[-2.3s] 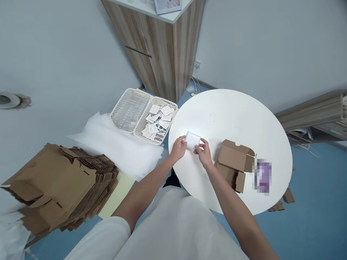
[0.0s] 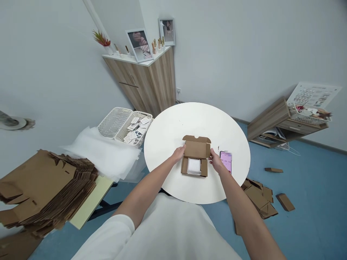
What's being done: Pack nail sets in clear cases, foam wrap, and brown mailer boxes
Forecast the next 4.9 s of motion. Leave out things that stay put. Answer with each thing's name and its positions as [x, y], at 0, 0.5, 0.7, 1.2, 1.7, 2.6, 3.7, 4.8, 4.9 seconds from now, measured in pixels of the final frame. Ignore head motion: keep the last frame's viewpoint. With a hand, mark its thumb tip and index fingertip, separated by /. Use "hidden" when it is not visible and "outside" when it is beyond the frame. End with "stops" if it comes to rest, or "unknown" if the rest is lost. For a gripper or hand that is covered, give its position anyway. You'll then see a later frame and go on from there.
brown cardboard mailer box: [195, 157] [194, 162] [195, 166] [196, 168] [194, 171] [193, 169] [193, 164] stops
left hand: [186, 145]/[188, 150] [177, 152]/[184, 153] [178, 154]/[183, 160] [185, 165]/[186, 165] [185, 175]/[180, 168] [186, 177]/[183, 161] [182, 164]/[183, 157] [181, 167]/[181, 160] [180, 170]/[180, 162]
right hand: [212, 150]/[206, 152] [212, 168]/[208, 158] [213, 165]/[207, 162] [216, 167]/[208, 169] [206, 176]/[208, 174] [205, 177]/[207, 168] [207, 160]/[203, 160] [205, 172]/[205, 165] [204, 174]/[204, 167]

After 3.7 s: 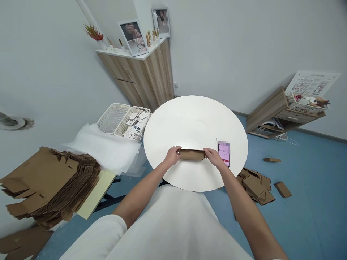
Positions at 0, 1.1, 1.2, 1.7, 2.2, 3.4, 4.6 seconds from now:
brown cardboard mailer box: [191, 155] [190, 156] [190, 156] [185, 162] [184, 164] [268, 194] hidden
left hand: [181, 156]/[182, 148] [180, 159]/[180, 152] [180, 161]/[179, 153] [175, 163]/[172, 156] [175, 164]/[175, 157] [265, 196]/[257, 178] [192, 174]/[190, 168]
right hand: [205, 150]/[202, 151] [203, 161]/[203, 155] [202, 163]/[202, 157] [196, 169]/[199, 164] [194, 171]/[197, 165] [286, 212]/[282, 207] [208, 169]/[206, 167]

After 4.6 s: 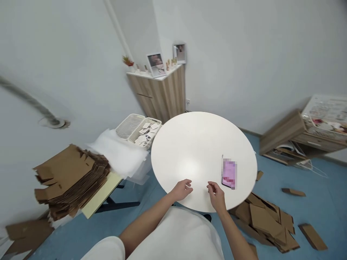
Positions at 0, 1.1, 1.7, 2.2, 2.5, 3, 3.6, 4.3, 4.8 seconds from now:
card of pink press-on nails: hidden hidden hidden hidden hidden hidden [141, 139] [174, 159] [188, 167]
left hand: [192, 189]/[192, 183] [142, 164]/[142, 161] [135, 144]/[136, 142] [139, 141]/[140, 138] [141, 141]/[143, 140] [142, 140]/[143, 140] [140, 138]/[142, 136] [168, 161]/[169, 162] [182, 170]/[183, 170]
right hand: [209, 186]/[208, 184] [149, 160]/[150, 161] [139, 146]/[141, 145] [139, 143]/[143, 139] [140, 142]/[144, 139] [141, 142]/[144, 141] [143, 136]/[144, 138] [180, 155]/[179, 158] [195, 169]/[194, 171]

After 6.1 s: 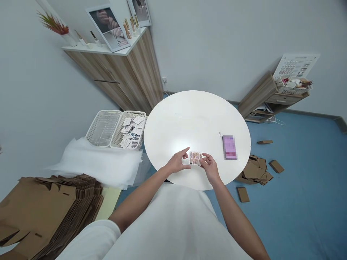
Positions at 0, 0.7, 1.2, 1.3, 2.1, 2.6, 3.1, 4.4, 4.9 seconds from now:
card of pink press-on nails: [195, 158] [192, 158] [177, 149] [170, 148] [156, 146] [154, 141] stops
left hand: [191, 169]/[190, 149] [188, 165]/[191, 151] [171, 155]/[173, 143] [165, 154]/[167, 143] [153, 153]/[152, 143] [151, 149]/[151, 140] [150, 149]/[151, 139] [105, 174]/[105, 166] [98, 148]/[97, 142]
right hand: [202, 160]/[203, 155] [198, 166]/[199, 152] [180, 155]/[179, 145] [174, 154]/[172, 144] [158, 151]/[160, 143] [154, 147]/[158, 139] [154, 147]/[159, 139] [115, 159]/[118, 156] [107, 144]/[104, 142]

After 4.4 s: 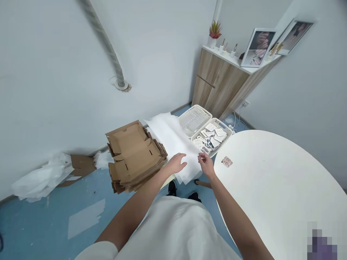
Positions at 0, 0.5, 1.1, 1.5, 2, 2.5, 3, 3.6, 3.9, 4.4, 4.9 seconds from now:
clear hinged plastic case: hidden hidden [186, 130] [192, 128] [201, 151] [232, 190] [283, 235] [301, 250] [302, 246] [294, 238] [298, 239]
left hand: [187, 164]/[188, 156] [188, 136]/[189, 130] [184, 133]/[182, 127] [190, 128]/[190, 125] [199, 150]/[198, 150] [227, 180]/[226, 174] [276, 226]/[271, 215] [290, 257]/[289, 225] [288, 253]/[296, 228] [282, 247]/[287, 220] [287, 249]/[290, 223]
right hand: [200, 158]/[199, 155] [194, 137]/[192, 133] [190, 132]/[187, 131] [197, 128]/[197, 126] [209, 154]/[211, 149] [240, 200]/[244, 193] [286, 250]/[285, 243] [292, 259]/[298, 250] [292, 256]/[298, 246] [289, 252]/[293, 240] [291, 252]/[294, 239]

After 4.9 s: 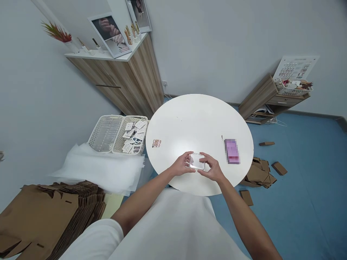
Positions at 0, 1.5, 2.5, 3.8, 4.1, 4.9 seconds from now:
left hand: [196, 173]/[195, 154] [192, 171]/[191, 161] [191, 171]/[190, 162] [153, 149]/[153, 139] stops
right hand: [199, 172]/[200, 162] [203, 166]/[204, 159] [201, 170]/[201, 163] [163, 151]/[165, 144] [161, 149]/[164, 139] [162, 148]/[163, 141]

